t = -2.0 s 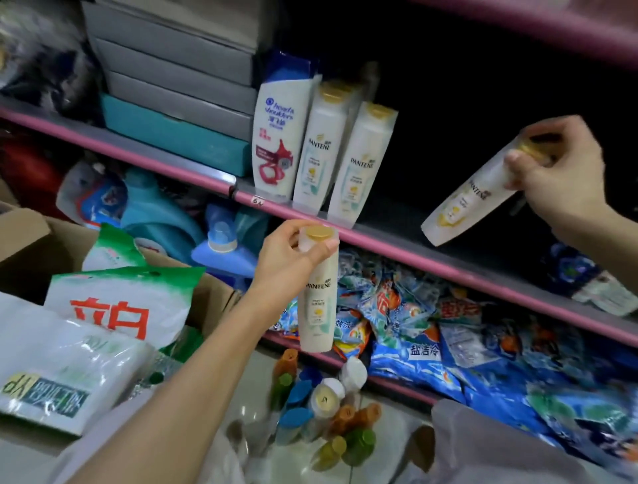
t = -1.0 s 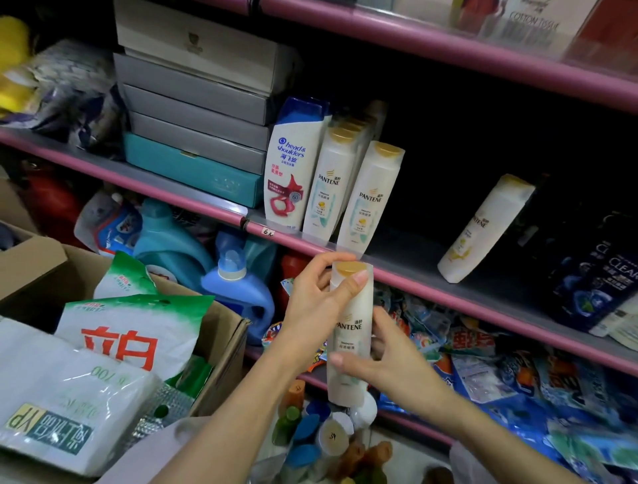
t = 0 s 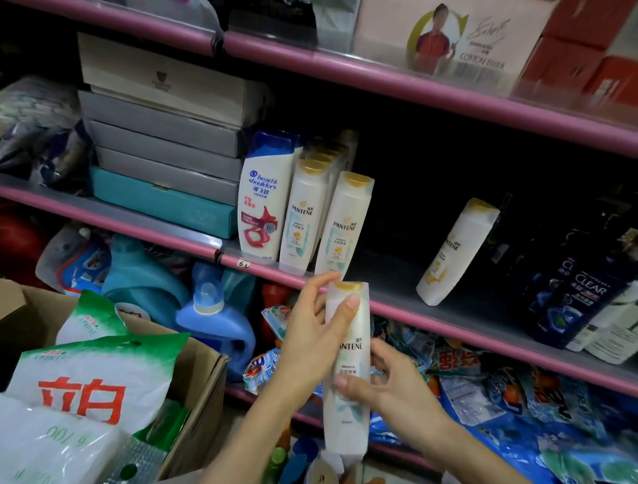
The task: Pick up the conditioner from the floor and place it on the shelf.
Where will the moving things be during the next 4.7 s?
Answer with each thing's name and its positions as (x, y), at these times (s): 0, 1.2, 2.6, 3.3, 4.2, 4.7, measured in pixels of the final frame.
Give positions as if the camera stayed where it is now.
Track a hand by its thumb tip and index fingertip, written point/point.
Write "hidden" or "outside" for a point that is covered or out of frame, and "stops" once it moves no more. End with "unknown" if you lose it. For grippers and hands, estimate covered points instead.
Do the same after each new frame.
small white Pantene bottle with teal label: (347, 369) (370, 216) (365, 209) (366, 211) (375, 221) (375, 221)
small white Pantene bottle with yellow label: (458, 252) (458, 252) (458, 252) (458, 252) (456, 253) (432, 347)
left hand: (356, 297)/(346, 274) (360, 277)/(320, 253) (353, 278)/(319, 256) (352, 276)/(317, 254) (398, 285)/(402, 285) (428, 295)/(424, 286)
right hand: (333, 380)/(338, 347) (345, 258)/(355, 245) (337, 259)/(339, 242) (338, 261)/(336, 241) (427, 268)/(460, 258) (400, 378)/(392, 345)

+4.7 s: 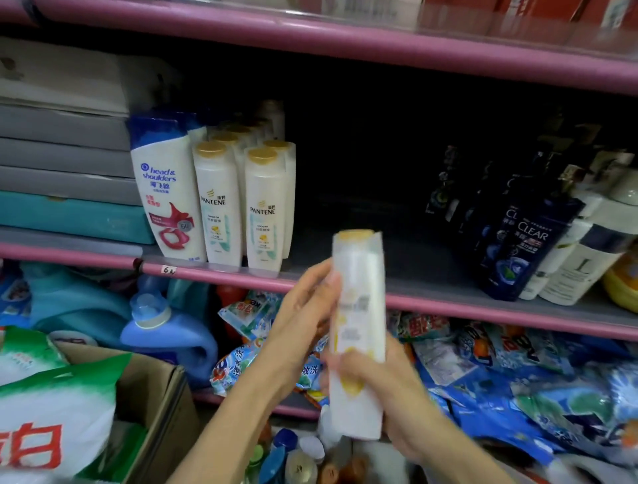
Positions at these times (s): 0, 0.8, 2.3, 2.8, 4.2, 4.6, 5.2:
small white Pantene bottle with yellow label: (357, 332) (343, 401) (359, 275) (372, 263) (304, 169) stops
left hand: (347, 276)/(353, 264) (337, 302)/(362, 293) (368, 346)/(360, 329) (355, 305)/(341, 299) (291, 265)/(250, 248) stops
right hand: (323, 374)/(323, 335) (304, 447)/(311, 407) (343, 289)/(341, 274) (351, 284)/(357, 261) (286, 230)/(285, 217) stops

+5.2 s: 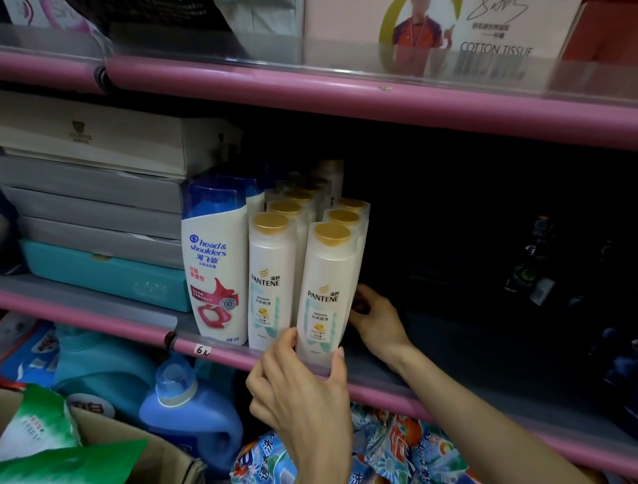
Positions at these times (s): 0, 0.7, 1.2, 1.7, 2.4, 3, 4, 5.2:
small white Pantene bottle with yellow label: (364, 237) (364, 239) (363, 240) (357, 258) stops
left hand: (342, 355)/(295, 332) (339, 353)/(294, 333) (339, 352)/(295, 333) (334, 381)/(320, 353) outside outside outside outside/(217, 457)
right hand: (337, 305)/(338, 289) (337, 305)/(339, 287) (337, 305)/(338, 290) (378, 329)/(380, 304) outside outside outside outside

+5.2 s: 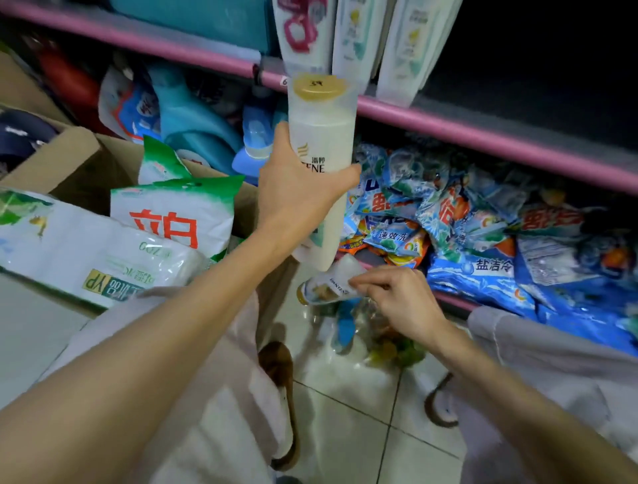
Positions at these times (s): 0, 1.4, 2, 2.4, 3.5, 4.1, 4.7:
large white Pantene bottle with gold cap: (320, 172) (443, 112) (450, 130) (440, 156) (546, 61) (563, 36) outside
white Pantene conditioner tube with gold cap: (334, 282) outside stops
left hand: (355, 168)/(315, 142) (481, 152)/(438, 106) (496, 177)/(459, 118) (494, 189)/(454, 141) (510, 186)/(456, 153) (515, 177)/(470, 133) (531, 133)/(475, 74)
right hand: (361, 283)/(349, 279) outside (531, 45)/(505, 30) (534, 77)/(507, 74) outside (504, 72)/outside (496, 56)/(534, 16)

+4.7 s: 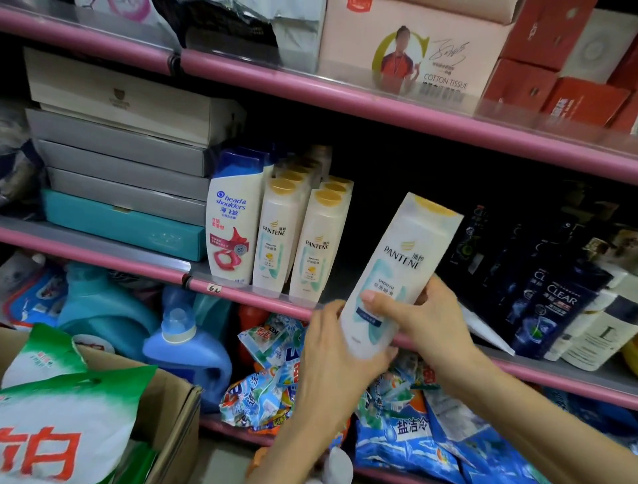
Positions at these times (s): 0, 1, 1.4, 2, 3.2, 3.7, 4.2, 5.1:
large white Pantene bottle with gold cap: (397, 276) (380, 231) (360, 209) (352, 199) (350, 197) stops
white Pantene conditioner tube with gold cap: (478, 326) (478, 326) (478, 326) (478, 326) (478, 326) (478, 326) (459, 306) (428, 370)
left hand: (398, 349)/(356, 301) (326, 295)/(290, 273) (331, 302)/(296, 277) (332, 307)/(299, 281) (325, 301)/(293, 279) (327, 320)/(322, 304) (354, 371)/(355, 357) (362, 372)/(366, 315)
right hand: (364, 301)/(380, 276) (357, 268)/(373, 254) (336, 252)/(347, 238) (325, 252)/(336, 232) (325, 256)/(331, 237) (391, 285)/(396, 265) (474, 325)/(485, 322) (449, 354)/(439, 378)

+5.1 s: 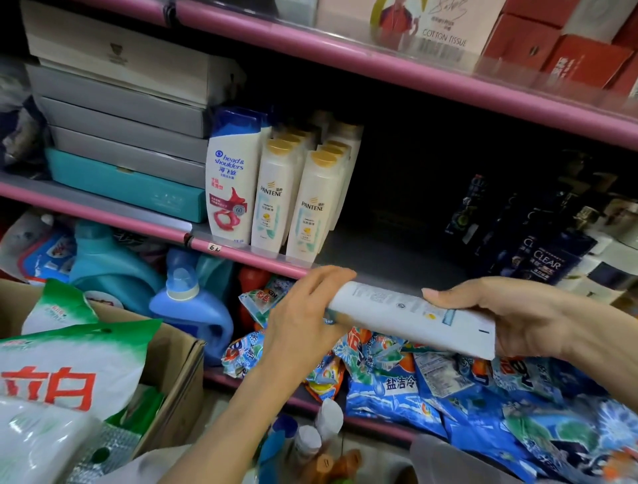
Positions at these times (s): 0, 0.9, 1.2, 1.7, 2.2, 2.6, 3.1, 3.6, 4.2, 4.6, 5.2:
white Pantene conditioner tube with gold cap: (409, 317) (417, 251) (403, 234) (412, 214) (387, 220) (380, 198) (362, 183) (364, 165) stops
left hand: (350, 322)/(355, 270) (372, 309)/(382, 291) (364, 287)/(373, 273) (342, 249)/(326, 243) (326, 257)/(283, 237) (326, 262)/(284, 240) (333, 270)/(286, 243) (327, 255)/(285, 235) stops
right hand: (427, 302)/(418, 324) (433, 207)/(425, 215) (377, 250)/(374, 244) (375, 227)/(388, 215) (361, 238)/(378, 220) (361, 212)/(373, 202) (339, 208)/(352, 198) (335, 206)/(346, 197) (334, 208)/(344, 195) stops

